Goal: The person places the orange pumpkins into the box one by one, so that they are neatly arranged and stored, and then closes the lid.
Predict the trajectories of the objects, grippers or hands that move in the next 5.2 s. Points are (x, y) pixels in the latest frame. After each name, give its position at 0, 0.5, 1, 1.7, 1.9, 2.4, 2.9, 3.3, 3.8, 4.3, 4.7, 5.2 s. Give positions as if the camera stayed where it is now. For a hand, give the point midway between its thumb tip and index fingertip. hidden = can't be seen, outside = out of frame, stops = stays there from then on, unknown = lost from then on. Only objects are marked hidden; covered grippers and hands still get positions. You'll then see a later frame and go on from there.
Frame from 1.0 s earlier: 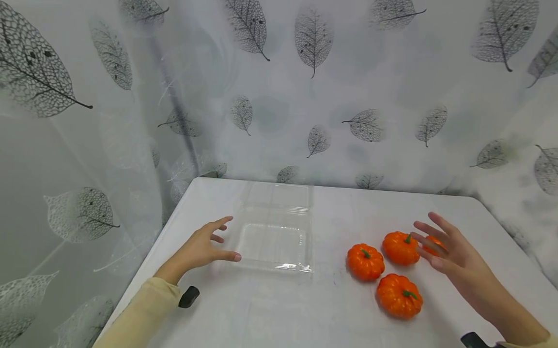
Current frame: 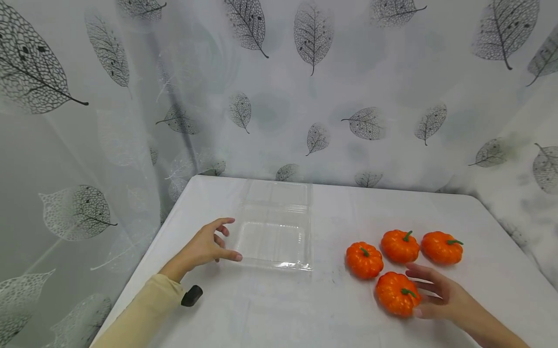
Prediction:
small orange pumpkin: (398, 295) (398, 295) (398, 296) (362, 306) (342, 298) (300, 249) (278, 224) (272, 225) (274, 232) stops
right hand: (410, 282) (402, 290) (402, 294) (364, 294) (349, 290) (309, 248) (287, 224) (281, 224) (280, 231) (281, 234) (282, 234) (284, 230)

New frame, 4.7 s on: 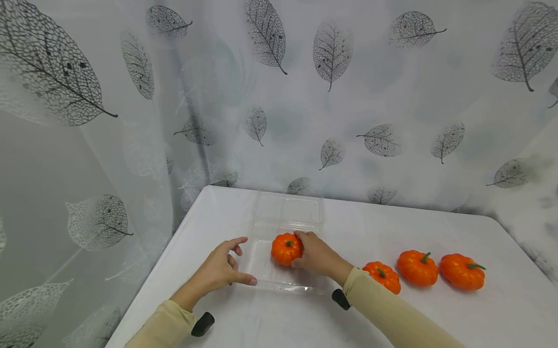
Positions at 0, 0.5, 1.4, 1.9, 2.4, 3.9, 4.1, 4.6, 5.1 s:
small orange pumpkin: (287, 249) (288, 249) (287, 249) (271, 247) stops
right hand: (295, 249) (298, 246) (301, 248) (285, 238) (295, 240) (391, 251) (390, 257) (383, 270) (383, 280)

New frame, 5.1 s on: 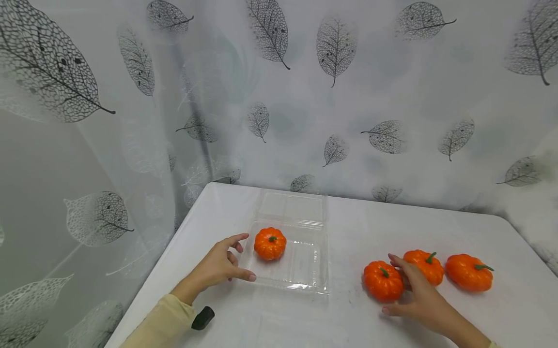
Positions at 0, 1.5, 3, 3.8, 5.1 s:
small orange pumpkin: (383, 281) (356, 275) (315, 232) (303, 240) (304, 249)
right hand: (386, 281) (359, 274) (323, 233) (311, 240) (315, 250)

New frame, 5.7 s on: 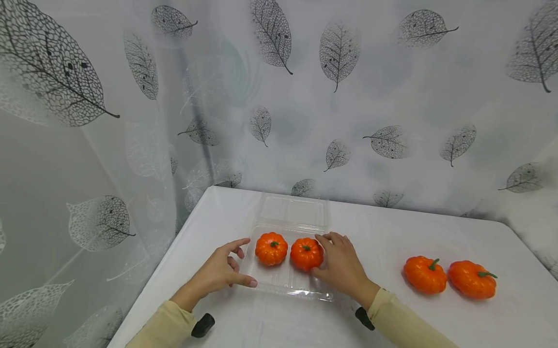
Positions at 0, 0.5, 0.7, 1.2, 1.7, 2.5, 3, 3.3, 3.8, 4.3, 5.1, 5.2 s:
small orange pumpkin: (425, 276) (425, 276) (425, 276) (425, 276) (425, 276) (425, 276) (425, 276) (424, 275) (425, 274) (410, 275) (367, 276) (360, 275)
right hand: (317, 253) (315, 252) (326, 252) (378, 250) (417, 251) (432, 266) (430, 274) (429, 276) (430, 274) (414, 274) (375, 274) (369, 273)

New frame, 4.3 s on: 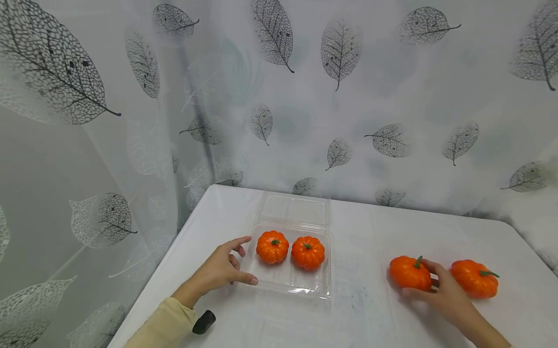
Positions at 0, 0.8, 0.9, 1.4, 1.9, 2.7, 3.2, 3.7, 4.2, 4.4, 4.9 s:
small orange pumpkin: (410, 274) (367, 274) (359, 273) (329, 270) (299, 256) (275, 260) (274, 265) (271, 268) stops
right hand: (415, 273) (376, 272) (370, 272) (341, 265) (312, 256) (290, 257) (286, 263) (284, 267) stops

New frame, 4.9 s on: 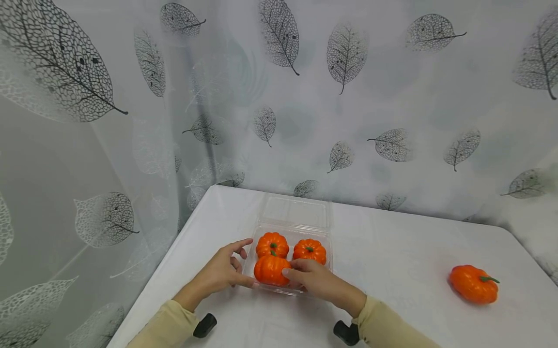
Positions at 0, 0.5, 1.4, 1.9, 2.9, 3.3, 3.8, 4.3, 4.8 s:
right hand: (288, 270) (284, 272) (282, 273) (285, 270) (370, 265) (450, 262) (492, 263) (488, 283) (482, 283)

